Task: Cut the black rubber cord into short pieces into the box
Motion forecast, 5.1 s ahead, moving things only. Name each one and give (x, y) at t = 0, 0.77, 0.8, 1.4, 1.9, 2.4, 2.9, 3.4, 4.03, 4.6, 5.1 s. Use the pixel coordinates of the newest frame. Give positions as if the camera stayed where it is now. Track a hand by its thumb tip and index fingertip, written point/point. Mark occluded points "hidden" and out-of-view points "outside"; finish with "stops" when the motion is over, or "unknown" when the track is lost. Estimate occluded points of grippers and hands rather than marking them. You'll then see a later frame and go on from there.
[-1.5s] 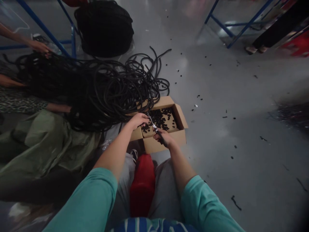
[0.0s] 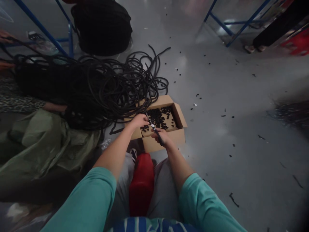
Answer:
black-handled scissors: (154, 128) (157, 128) (157, 128) (156, 128) (156, 128) (156, 129) (155, 129) (157, 129) (167, 125) (154, 129) (154, 128)
black rubber cord: (145, 120) (145, 118) (145, 118) (146, 119) (146, 119) (145, 119) (145, 121) (145, 119) (144, 112) (144, 115) (143, 116)
left hand: (149, 124)/(148, 123) (151, 120)/(149, 118) (151, 121)/(149, 118) (150, 122)/(149, 119) (151, 121)/(150, 120) (150, 122)/(149, 121) (149, 125)/(150, 126) (149, 123)/(150, 121) (148, 114)/(148, 111) (146, 117)/(146, 116) (147, 120)/(148, 118)
right hand: (153, 136)/(152, 132) (155, 137)/(153, 130) (155, 137)/(153, 130) (154, 137)/(152, 130) (154, 136)/(152, 129) (155, 137)/(152, 131) (153, 138)/(152, 132) (154, 136)/(155, 132) (160, 126)/(163, 126) (148, 133)/(150, 132) (148, 133)/(150, 130)

